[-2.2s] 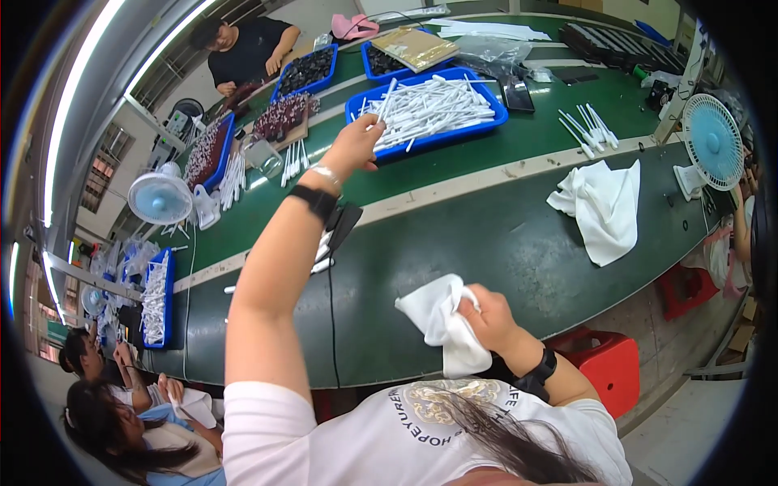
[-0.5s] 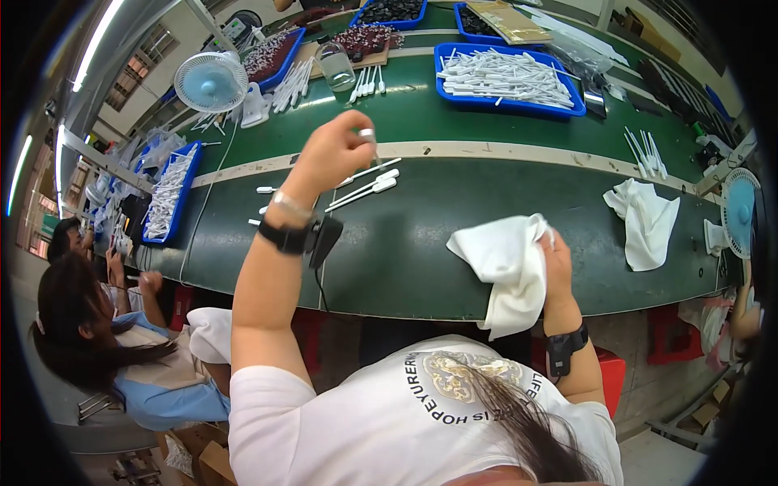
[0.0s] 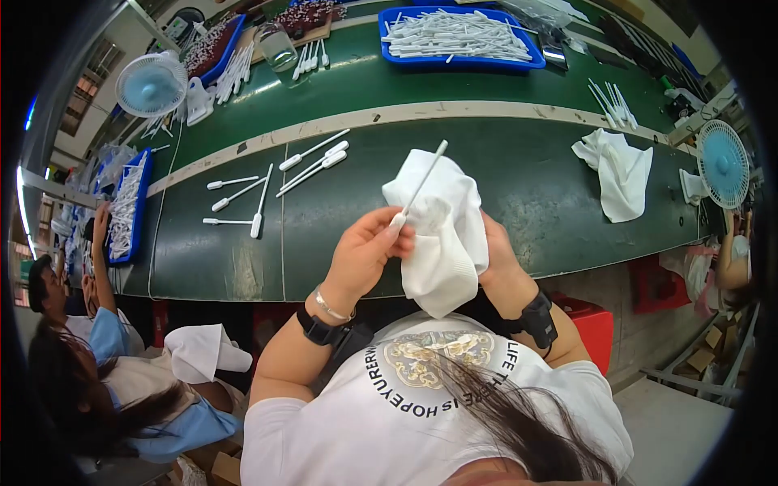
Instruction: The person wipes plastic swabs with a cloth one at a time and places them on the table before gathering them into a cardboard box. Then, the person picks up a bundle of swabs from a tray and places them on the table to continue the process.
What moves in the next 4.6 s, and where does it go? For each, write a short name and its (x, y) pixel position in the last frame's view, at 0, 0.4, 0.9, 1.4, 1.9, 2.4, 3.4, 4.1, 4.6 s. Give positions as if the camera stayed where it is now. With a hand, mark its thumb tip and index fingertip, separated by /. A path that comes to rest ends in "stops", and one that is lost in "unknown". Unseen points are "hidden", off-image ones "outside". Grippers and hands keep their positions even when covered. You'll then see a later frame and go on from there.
white wiping cloth: (440, 231) (427, 226) (430, 246) (429, 253) (429, 239) stops
white plastic swab: (418, 188) (459, 207) (427, 162) (453, 144) (422, 155) (422, 176) (444, 201) (465, 220) (459, 214)
left hand: (400, 232)/(406, 222) (432, 245)/(432, 223) (428, 220)/(429, 203) (446, 194)/(445, 170) (413, 196)/(414, 182) (417, 227)/(432, 205) (428, 227)/(424, 218) (428, 255)/(427, 247) (427, 258)/(428, 249)
right hand: (474, 204)/(442, 199) (463, 211)/(439, 202) (452, 223)/(433, 206) (447, 222)/(436, 201) (462, 212)/(432, 207) (473, 198)/(429, 202) (469, 205)/(447, 195) (443, 242)/(435, 223) (439, 249)/(430, 228)

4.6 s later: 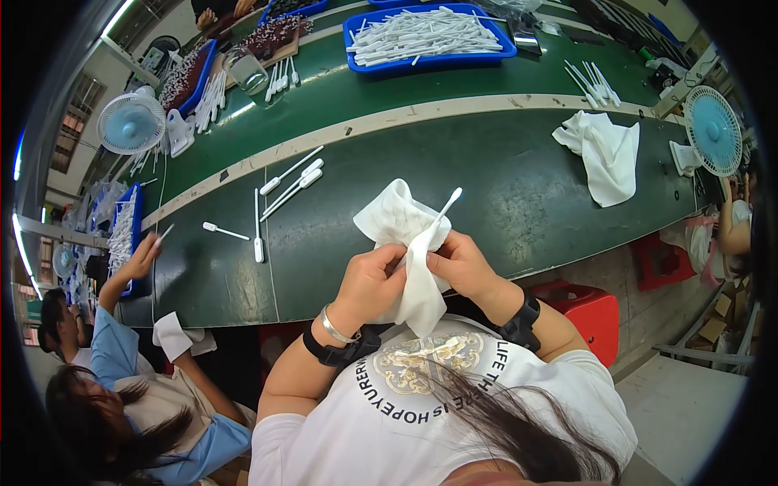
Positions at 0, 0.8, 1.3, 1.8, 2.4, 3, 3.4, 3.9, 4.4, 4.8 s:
white wiping cloth: (410, 243) (407, 251) (420, 252) (447, 238) (460, 242) (441, 242) (473, 229) (427, 200) (398, 249) (410, 263)
white plastic swab: (438, 219) (444, 212) (458, 218) (417, 269) (408, 242) (416, 260) (402, 205) hidden hidden hidden
left hand: (409, 267)/(410, 257) (408, 266)/(407, 253) (412, 269)/(411, 259) (393, 287)/(394, 287) (373, 274)/(380, 276) (398, 274)/(405, 284) (390, 242)/(400, 248) (343, 198)/(351, 198) (352, 216)/(355, 215) (350, 233)/(357, 239)
right hand: (420, 257)/(409, 236) (415, 238)/(404, 225) (423, 238)/(413, 223) (467, 229)/(461, 199) (488, 209)/(476, 192) (474, 198)/(457, 191) (497, 179)/(473, 173) (410, 142)/(411, 131) (382, 200)/(372, 192) (400, 216)/(384, 212)

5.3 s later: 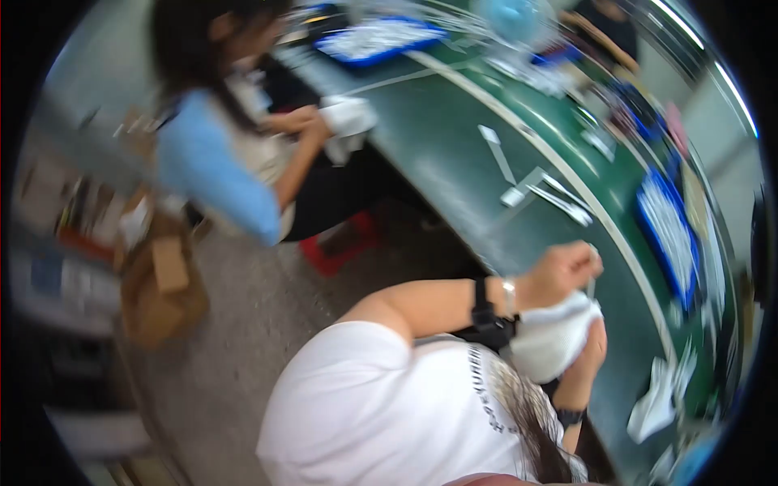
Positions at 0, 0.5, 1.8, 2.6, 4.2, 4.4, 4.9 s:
white wiping cloth: (553, 337) (550, 329) (598, 347) (587, 331) (595, 358) (595, 357) (590, 364)
white plastic swab: (592, 282) (567, 294) (592, 288) (614, 311) hidden hidden hidden
left hand: (594, 269)/(592, 269) (579, 312)/(582, 309) (593, 292)/(594, 302) (576, 337)/(600, 318) (659, 216)/(664, 218) (660, 216)/(665, 218) (628, 208)/(626, 207)
right hand: (596, 318)/(585, 304) (595, 296)/(584, 299) (641, 343)/(639, 326) (610, 315)/(608, 303) (624, 345)/(622, 344) stops

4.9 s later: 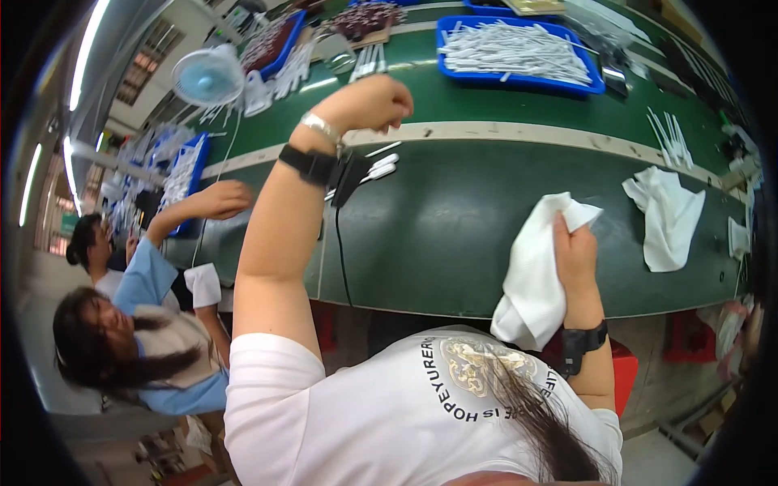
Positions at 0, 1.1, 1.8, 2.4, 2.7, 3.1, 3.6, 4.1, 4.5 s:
white wiping cloth: (537, 270) (453, 264) (425, 265) (431, 272) (430, 274) (433, 279) (427, 256) (447, 249) (431, 251)
white plastic swab: hidden hidden (454, 270) (428, 241) (422, 239) (423, 245) (434, 217) (454, 210) hidden
left hand: (406, 112)/(408, 109) (418, 246)/(416, 241) (430, 296)/(436, 302) (414, 270)/(419, 275) (403, 263)/(415, 276) (404, 272)/(410, 280) (422, 270)/(420, 262) (431, 273)/(427, 268) (411, 281)/(412, 273)
right hand: (556, 219)/(557, 213) (491, 222)/(464, 210) (451, 274)/(433, 250) (432, 297)/(436, 255) (434, 295)/(438, 258) (443, 282)/(441, 253) (431, 274)/(423, 253) (450, 236)/(447, 214) (448, 266)/(429, 234)

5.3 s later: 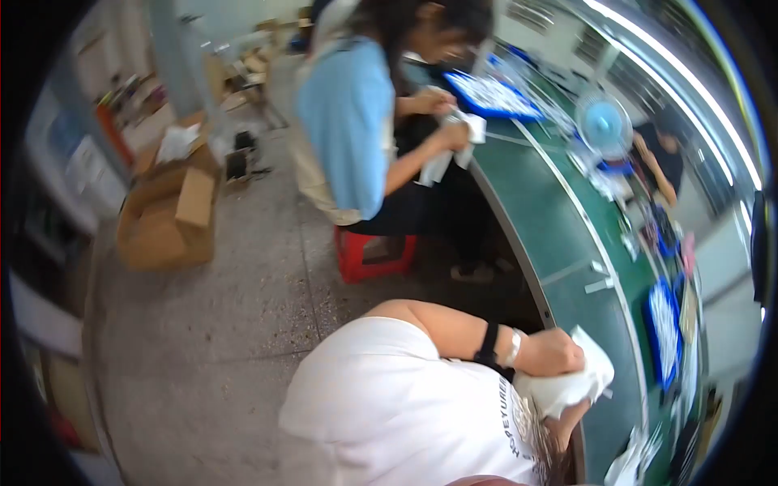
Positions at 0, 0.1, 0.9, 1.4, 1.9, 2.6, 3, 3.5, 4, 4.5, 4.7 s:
white wiping cloth: (569, 383) (568, 384) (557, 410) (581, 435) (571, 348) (589, 369) (579, 342) (581, 385) (581, 386) (576, 409) (579, 413)
white plastic swab: hidden hidden (549, 356) (584, 355) (593, 340) (580, 330) (591, 314) (630, 358) (611, 364) (599, 389) (608, 395)
left hand: (567, 367)/(566, 362) (549, 368)/(548, 362) (546, 363)/(545, 360) (573, 343)/(564, 349) (567, 341)/(560, 351) (562, 328)/(554, 336) (572, 325)/(568, 333) (610, 366)/(608, 371) (599, 373)/(593, 375) (587, 398)/(583, 395) (591, 404)/(588, 401)
right hand: (597, 383)/(587, 365) (594, 385)/(589, 369) (555, 411)/(566, 405) (587, 433)/(594, 414) (565, 345)/(575, 334) (586, 355)/(588, 349) (566, 349)/(572, 334) (570, 459)/(576, 451) (527, 467)/(527, 472) (554, 366)/(557, 371) (541, 438)/(543, 444)

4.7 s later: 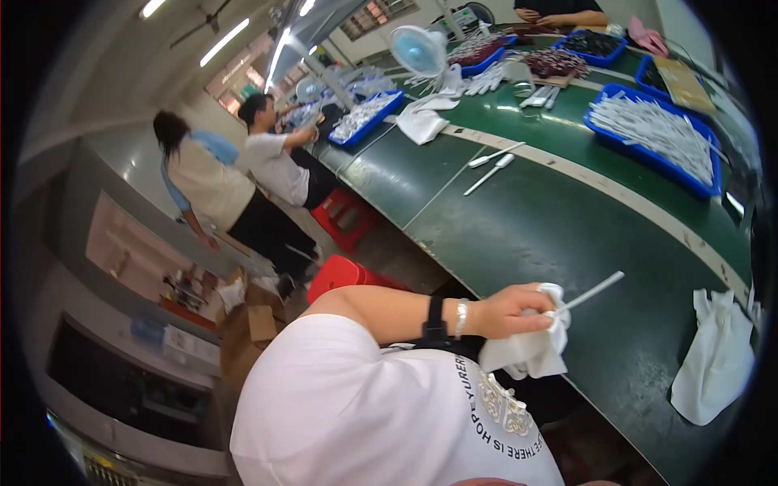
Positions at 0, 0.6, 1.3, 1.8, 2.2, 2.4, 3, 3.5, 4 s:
white wiping cloth: (532, 345) (476, 320) (440, 306) (463, 285) (491, 298) (483, 292) (469, 278) (458, 272) (458, 270)
white plastic swab: (583, 296) (520, 232) (463, 217) (479, 203) (532, 221) (521, 219) (502, 198) (500, 191) (502, 191)
brown cardboard box: hidden hidden (615, 475) hidden outside outside outside outside outside
left hand: (546, 324)/(549, 321) (499, 273)/(502, 287) (453, 255)/(458, 268) (463, 227)/(485, 236) (499, 246)/(521, 250) (491, 243)/(511, 250) (470, 228)/(494, 232) (467, 221)/(492, 229) (467, 219)/(494, 227)

